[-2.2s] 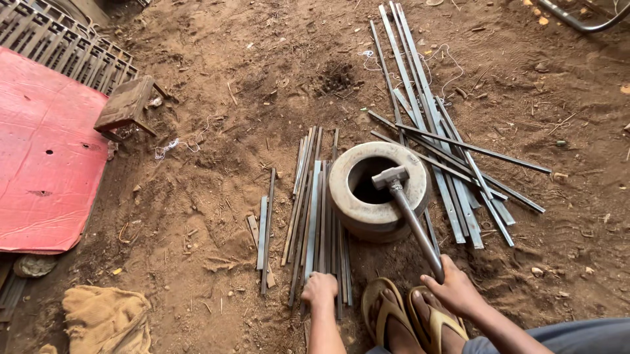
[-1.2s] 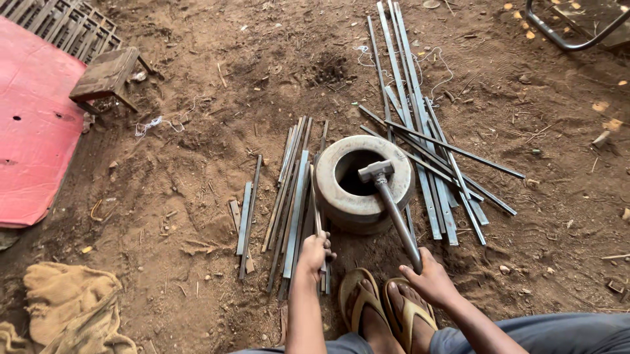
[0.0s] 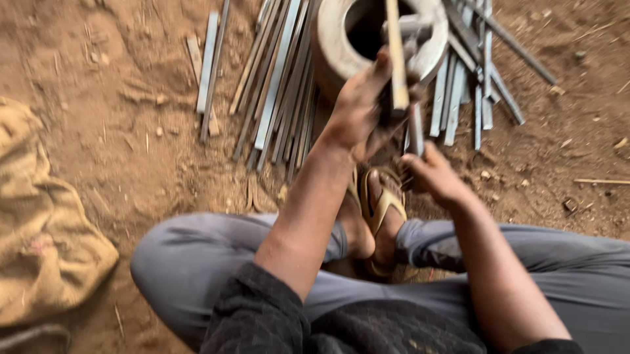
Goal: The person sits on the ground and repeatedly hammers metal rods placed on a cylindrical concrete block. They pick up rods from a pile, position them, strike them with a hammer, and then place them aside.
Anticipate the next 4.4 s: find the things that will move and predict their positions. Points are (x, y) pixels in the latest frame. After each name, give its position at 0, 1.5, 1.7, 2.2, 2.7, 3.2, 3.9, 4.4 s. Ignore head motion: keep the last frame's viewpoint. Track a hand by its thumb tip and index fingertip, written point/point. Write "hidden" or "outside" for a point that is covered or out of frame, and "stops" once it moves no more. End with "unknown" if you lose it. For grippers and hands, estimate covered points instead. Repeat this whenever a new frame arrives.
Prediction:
metal-handled sledgehammer: (413, 88) (454, 72) (455, 84) (443, 97) (520, 70) outside (459, 61) (445, 108)
thin square metal rod: (395, 44) (383, 37) (398, 47) (408, 65) (403, 35) (402, 56) (347, 38) (418, 69)
left hand: (379, 56)/(411, 51) (359, 92)/(366, 108) (383, 78)/(406, 103) (395, 67)/(427, 78) (347, 77)/(336, 97) (336, 92)/(320, 115) (317, 105)/(309, 127) (417, 58)/(431, 65)
right hand: (405, 155)/(409, 152) (459, 164)/(464, 159) (457, 176)/(467, 174) (441, 174)/(449, 167) (598, 107)/(596, 92) (563, 100)/(556, 97) (475, 144)/(491, 136) (453, 172)/(470, 166)

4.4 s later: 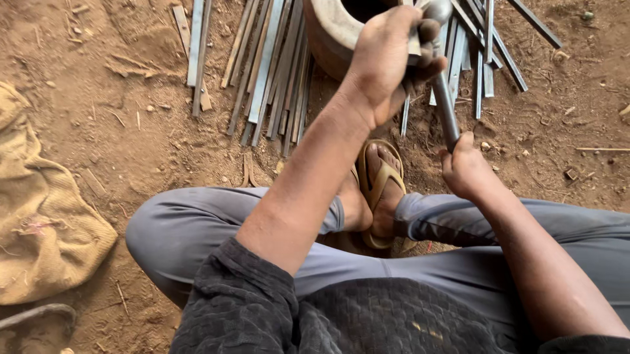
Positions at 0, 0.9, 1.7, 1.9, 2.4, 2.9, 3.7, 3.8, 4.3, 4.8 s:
metal-handled sledgehammer: (439, 84) outside (539, 31) (459, 72) (439, 102) (447, 89) outside outside (445, 60) (430, 101)
thin square metal rod: (414, 34) (350, 26) (319, 9) (357, 31) (413, 20) (414, 12) (348, 6) outside (390, 31) hidden
left hand: (413, 21)/(428, 30) (291, 90)/(288, 114) (255, 57)/(254, 76) (335, 91)/(338, 114) (399, 48)/(427, 46) (387, 27)/(423, 14) (299, 77)/(299, 101) (306, 71)/(304, 94) (390, 70)/(402, 66) (359, 48)/(388, 48)
right hand: (445, 151)/(462, 145) (476, 61)/(465, 77) (518, 137)/(506, 154) (469, 147)/(470, 156) (440, 157)/(450, 161) (441, 145)/(444, 154) (446, 66)/(448, 73) (464, 73)/(461, 76) (451, 145)/(465, 141) (427, 144)/(434, 141)

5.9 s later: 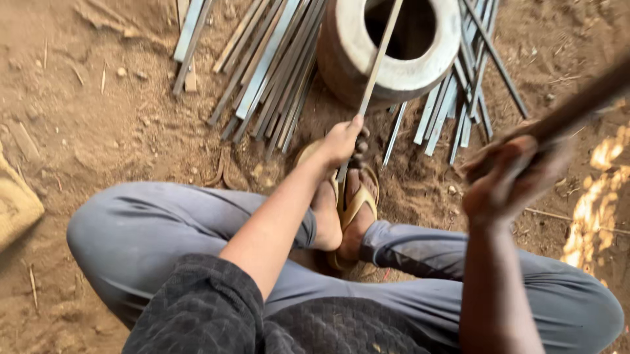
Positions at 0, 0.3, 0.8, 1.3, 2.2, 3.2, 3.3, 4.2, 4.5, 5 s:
metal-handled sledgehammer: (596, 96) (507, 31) (444, 108) (410, 152) (549, 113) outside outside outside (590, 90) (506, 102)
thin square metal rod: (374, 74) (389, 53) (384, 86) (443, 113) (391, 70) (371, 51) (370, 50) (362, 52) (367, 47) (411, 46)
left hand: (360, 119)/(363, 142) (358, 118)/(361, 144) (369, 115)/(364, 109) (411, 95)/(431, 99) (367, 101)/(372, 118) (285, 98)/(278, 104) (280, 90)/(269, 115) (272, 105)/(267, 101) (283, 105)/(279, 95) (313, 83)/(308, 78)
right hand: (515, 144)/(514, 133) (469, 94)/(462, 101) (417, 183)/(428, 180) (398, 178)/(411, 173) (471, 189)/(469, 181) (592, 147)/(566, 149) (516, 116)/(496, 126) (473, 81)/(477, 82) (471, 145)/(476, 144) (421, 181)/(440, 181)

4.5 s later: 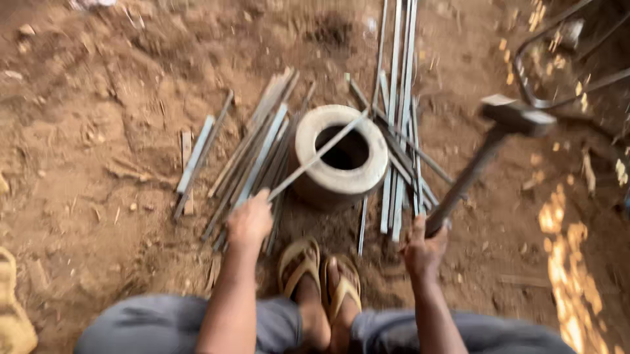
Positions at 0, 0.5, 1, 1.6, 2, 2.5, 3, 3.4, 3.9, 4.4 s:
metal-handled sledgehammer: (477, 162) (428, 178) (326, 187) (329, 192) (331, 193) (331, 193) (332, 190) (333, 187) (330, 191) (333, 185)
thin square metal rod: (317, 157) (352, 154) (390, 151) stops
left hand: (269, 203)/(266, 196) (290, 184)/(287, 181) (264, 218)/(240, 199) (269, 219)/(250, 202) (262, 204)/(247, 190) (243, 198)/(236, 186) (263, 203)/(248, 191) (262, 212)/(248, 205) (256, 208)/(238, 207) (281, 191)/(274, 191)
right hand: (415, 212)/(421, 211) (385, 246)/(401, 244) (335, 248)/(347, 242) (335, 253)/(346, 244) (333, 251)/(345, 242) (350, 238)/(356, 231) (350, 235)/(356, 228) (350, 233)/(356, 226) (344, 239)/(344, 239) (350, 237)/(351, 240)

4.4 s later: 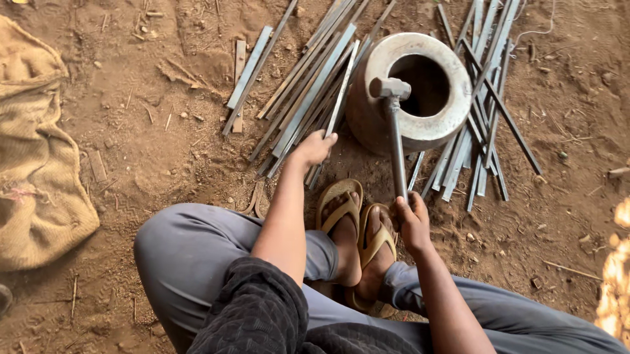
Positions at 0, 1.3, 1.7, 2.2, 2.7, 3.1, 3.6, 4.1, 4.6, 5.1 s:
metal-handled sledgehammer: (396, 141) (422, 152) (429, 159) (411, 149) (412, 148) (410, 188) (510, 119) (455, 101) (476, 143) (438, 160)
thin square metal rod: (341, 93) (395, 95) (391, 92) (390, 96) (421, 113) (445, 125) (404, 96) (405, 97) (419, 82) (421, 120)
left hand: (335, 136)/(327, 135) (356, 150)/(347, 135) (351, 150)/(342, 133) (350, 151)/(340, 131) (410, 138)/(419, 146) (427, 119)/(447, 126) (366, 140)/(356, 142) (366, 141)/(354, 145) (387, 137)/(385, 145) (412, 118)/(430, 140)
right hand: (401, 198)/(400, 202) (419, 196)/(407, 194) (424, 193)/(402, 192) (408, 194)/(407, 192) (396, 192)/(392, 198) (396, 196)/(398, 198) (464, 189)/(445, 188) (449, 162)/(447, 161) (435, 215)/(433, 211) (423, 216)/(426, 218)

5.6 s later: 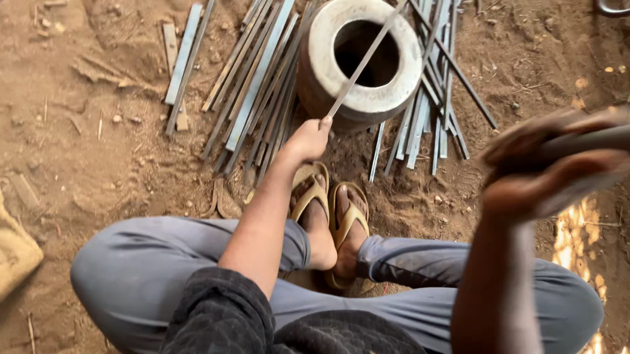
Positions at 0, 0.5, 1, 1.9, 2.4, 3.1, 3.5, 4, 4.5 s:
metal-handled sledgehammer: (605, 138) (532, 75) (610, 43) (477, 151) (401, 149) (390, 148) (386, 145) (388, 174) (403, 141)
thin square metal rod: (365, 61) (370, 70) (347, 77) (313, 80) (349, 76) (362, 70) (373, 78) (402, 86) (361, 80)
left hand: (330, 115)/(328, 134) (329, 116)/(317, 135) (294, 130)/(278, 134) (226, 90)/(219, 83) (315, 136)/(314, 139) (305, 136)/(305, 121) (340, 139)/(348, 150) (384, 97)/(421, 99) (332, 137)/(327, 137)
right hand: (573, 142)/(536, 131) (448, 152)/(435, 157) (500, 112)/(480, 112) (440, 222)/(440, 219) (394, 210)/(400, 210) (389, 213)/(400, 210) (386, 213)/(398, 206) (381, 211)/(397, 208) (398, 204)/(404, 213)

